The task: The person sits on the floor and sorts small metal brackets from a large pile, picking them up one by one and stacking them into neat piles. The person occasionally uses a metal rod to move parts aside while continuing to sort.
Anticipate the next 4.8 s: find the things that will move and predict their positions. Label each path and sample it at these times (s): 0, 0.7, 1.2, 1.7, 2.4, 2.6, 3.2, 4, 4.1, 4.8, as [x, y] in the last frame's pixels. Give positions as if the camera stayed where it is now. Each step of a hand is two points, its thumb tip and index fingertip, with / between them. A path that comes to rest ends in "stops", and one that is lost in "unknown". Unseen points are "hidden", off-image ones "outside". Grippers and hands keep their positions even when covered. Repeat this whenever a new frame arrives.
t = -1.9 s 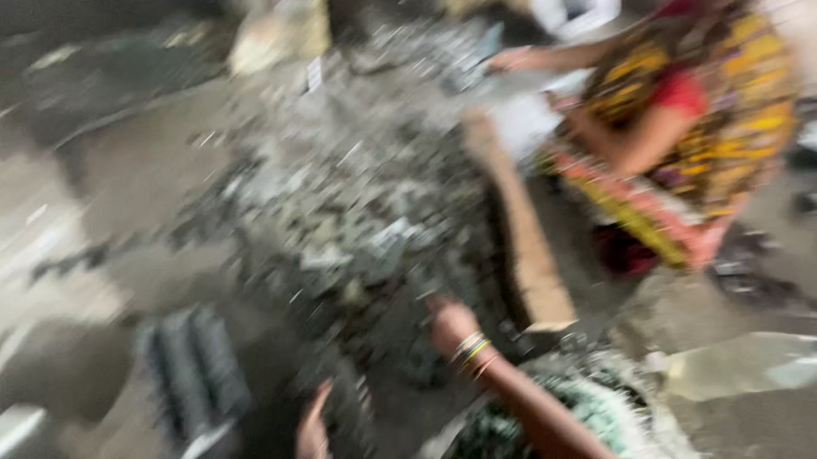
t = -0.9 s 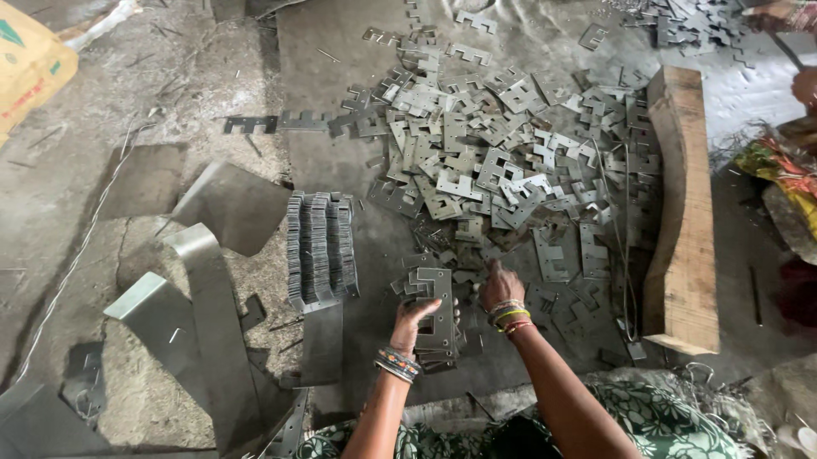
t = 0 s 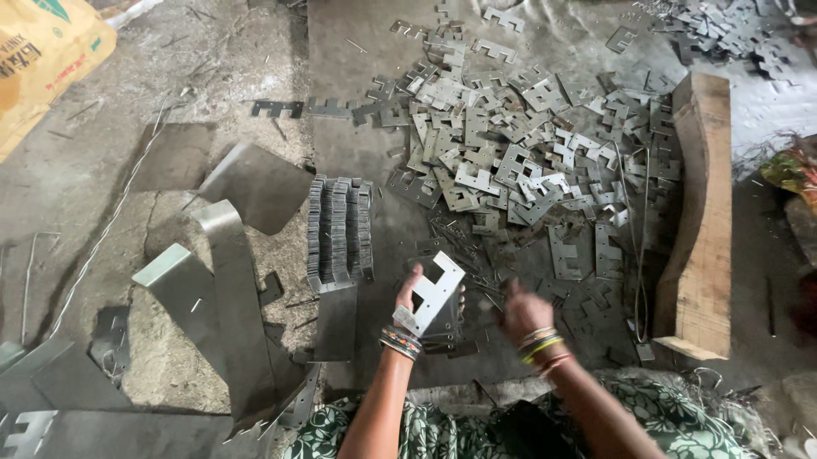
stack of E-shaped metal brackets: [437, 301] [408, 299] [428, 293] [460, 296] [391, 286] [364, 289] [359, 287] hidden hidden hidden
left hand: [415, 267]/[445, 273] [400, 275]/[407, 264] [406, 265]/[414, 260] [472, 290]/[469, 285] [377, 303]/[390, 259] [339, 304]/[351, 262] [347, 305]/[299, 263] [337, 303]/[309, 257] [351, 317]/[332, 289] [407, 346]/[415, 340]
right hand: [500, 308]/[508, 279] [463, 306]/[464, 289] [461, 256]/[452, 237] [483, 308]/[476, 292] [392, 303]/[401, 255] [381, 299]/[376, 270] [375, 302]/[399, 257] [360, 300]/[377, 252] [363, 299]/[349, 260] [378, 303]/[354, 268]

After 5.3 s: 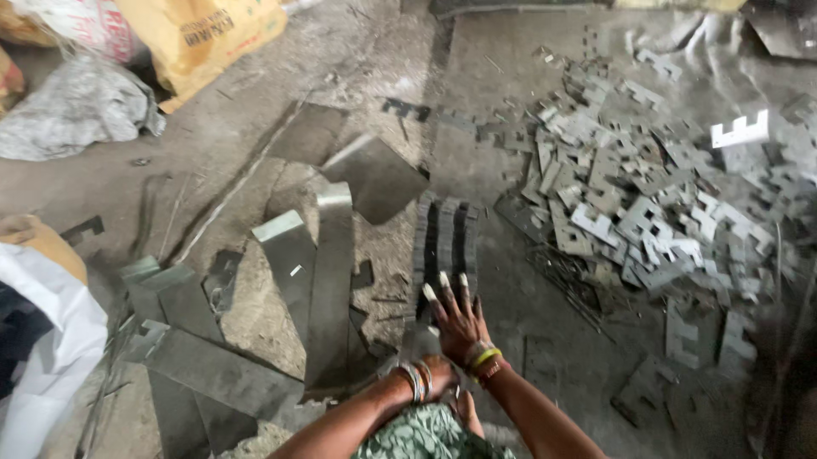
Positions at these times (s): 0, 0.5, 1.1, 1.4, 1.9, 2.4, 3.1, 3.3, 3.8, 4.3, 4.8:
stack of E-shaped metal brackets: hidden hidden [507, 335] [511, 331] [510, 336] [517, 349] [518, 346] [525, 352] [517, 337] stops
left hand: [452, 392]/[458, 388] [500, 356]/[493, 334] [491, 297]/[510, 309] [504, 297]/[519, 312] [515, 306]/[520, 315] [521, 331]/[513, 319] [510, 315]/[515, 324] [531, 343]/[521, 317] [524, 333]/[515, 311] [528, 327]/[523, 312] [531, 328]/[528, 316]
right hand: [436, 325]/[426, 286] [518, 355]/[552, 343] [591, 353]/[616, 366] [625, 367]/[669, 378] [643, 382]/[631, 347] [593, 353]/[609, 354] [587, 354]/[597, 333] [685, 419]/[676, 398] [657, 378]/[662, 367] outside/[681, 441] [657, 387]/[673, 376]

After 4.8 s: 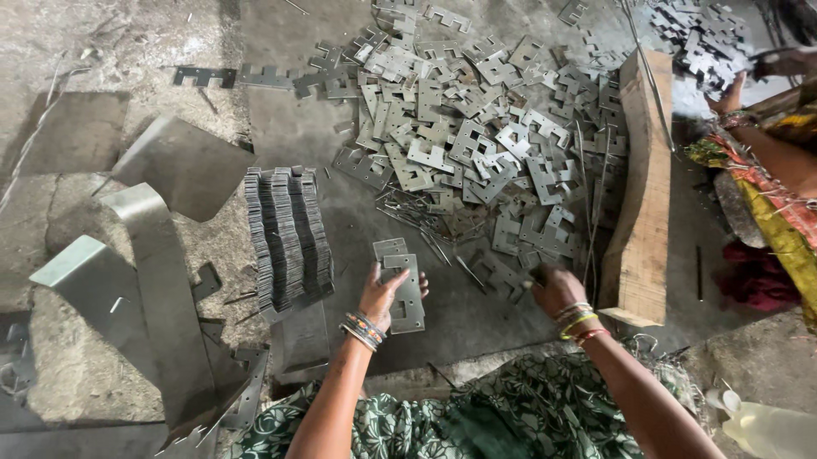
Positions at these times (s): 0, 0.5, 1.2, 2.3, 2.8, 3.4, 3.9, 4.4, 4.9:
left hand: [407, 271]/[403, 260] [398, 267]/[409, 270] [402, 273]/[404, 272] [383, 257]/[407, 255] [406, 267]/[406, 260] [393, 255]/[412, 262] [385, 254]/[414, 262] [378, 251]/[402, 261] [385, 249]/[405, 259]
right hand: [522, 280]/[532, 266] [481, 289]/[496, 258] [536, 258]/[547, 230] [485, 266]/[478, 240] [504, 276]/[502, 257] [495, 285]/[493, 266] [488, 246]/[490, 241] [474, 306]/[470, 268] [471, 295]/[468, 280]

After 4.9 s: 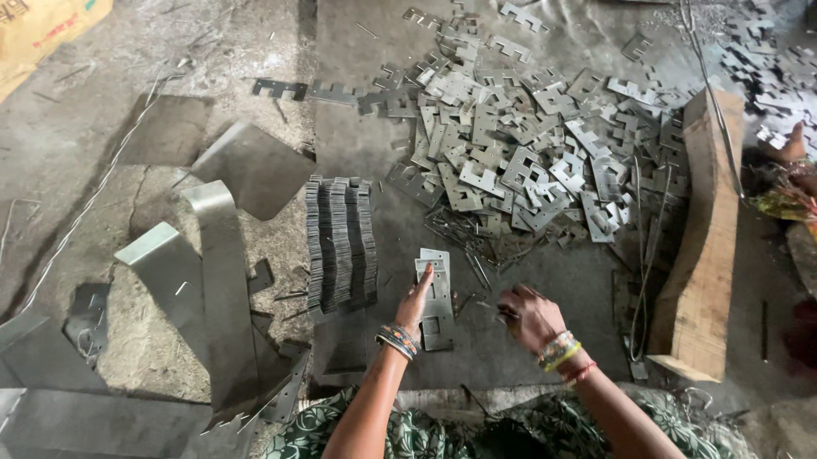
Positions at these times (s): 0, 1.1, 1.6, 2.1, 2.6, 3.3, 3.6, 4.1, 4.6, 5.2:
stack of E-shaped metal brackets: [435, 301] [428, 306] [426, 305] [431, 297] [442, 300] [448, 306] [447, 306] [459, 312] [456, 307] [454, 315]
shiny E-shaped metal bracket: [521, 168] [521, 168] [529, 187] [515, 260] stops
left hand: [426, 265]/[443, 277] [404, 279]/[424, 275] [406, 282]/[422, 279] [411, 263]/[434, 271] [432, 267]/[448, 275] [443, 270]/[457, 283] [443, 273]/[455, 285] [438, 268]/[470, 280] [424, 274]/[426, 261] [432, 270]/[472, 286]
right hand: [507, 321]/[505, 306] [509, 207]/[538, 178] [511, 219]/[540, 199] [543, 286]/[550, 276] [549, 304]/[543, 282] [533, 313]/[525, 277] [515, 339]/[510, 309] [532, 315]/[526, 288] [548, 301]/[546, 273] [552, 281]/[576, 261]

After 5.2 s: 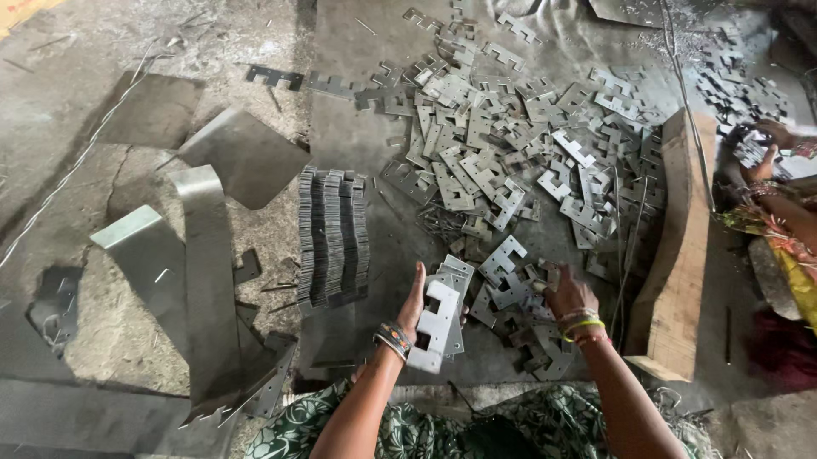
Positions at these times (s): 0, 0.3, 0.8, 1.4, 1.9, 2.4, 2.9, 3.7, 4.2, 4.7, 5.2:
stack of E-shaped metal brackets: [440, 314] [437, 311] [435, 304] [433, 303] [433, 296] [435, 295] [439, 294] [444, 296] [442, 295] [442, 297] [441, 302]
left hand: [421, 268]/[459, 285] [410, 266]/[447, 284] [423, 273]/[416, 276] [423, 273]/[427, 266] [419, 269]/[425, 261] [435, 280]/[428, 275] [423, 269]/[433, 262] [424, 266]/[444, 270] [436, 266]/[454, 274] [438, 272]/[443, 265] [438, 285]/[451, 282]
right hand: [535, 284]/[558, 266] [526, 284]/[546, 295] [532, 282]/[553, 292] [499, 291]/[502, 268] [523, 264]/[500, 244] [515, 284]/[501, 260] [496, 289]/[512, 266] [520, 317]/[538, 310] [528, 308]/[542, 289] [535, 289]/[548, 279] [556, 321]/[564, 296]

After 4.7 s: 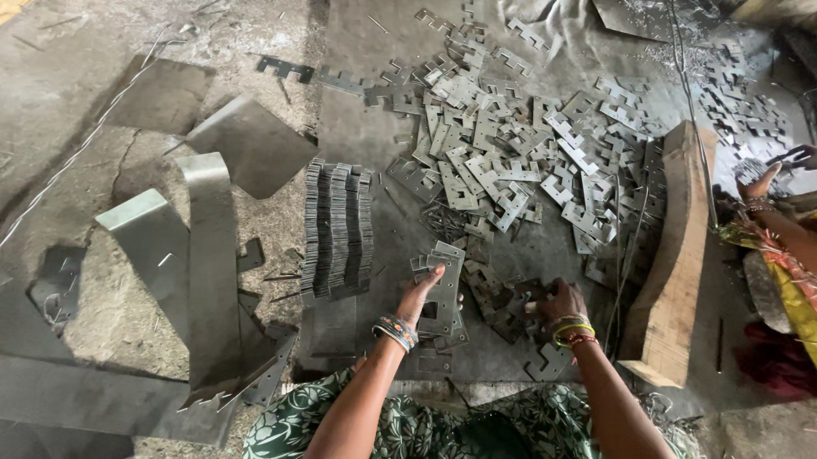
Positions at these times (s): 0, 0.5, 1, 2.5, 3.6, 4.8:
left hand: [438, 270]/[443, 264] [437, 284]/[450, 282] [433, 284]/[446, 288] [437, 272]/[444, 274] [426, 271]/[443, 268] [433, 269]/[448, 273]
right hand: [533, 292]/[545, 283] [552, 325]/[560, 301] [544, 349]/[553, 342] [518, 326]/[538, 323] [506, 283]/[522, 290] [491, 309]/[495, 293]

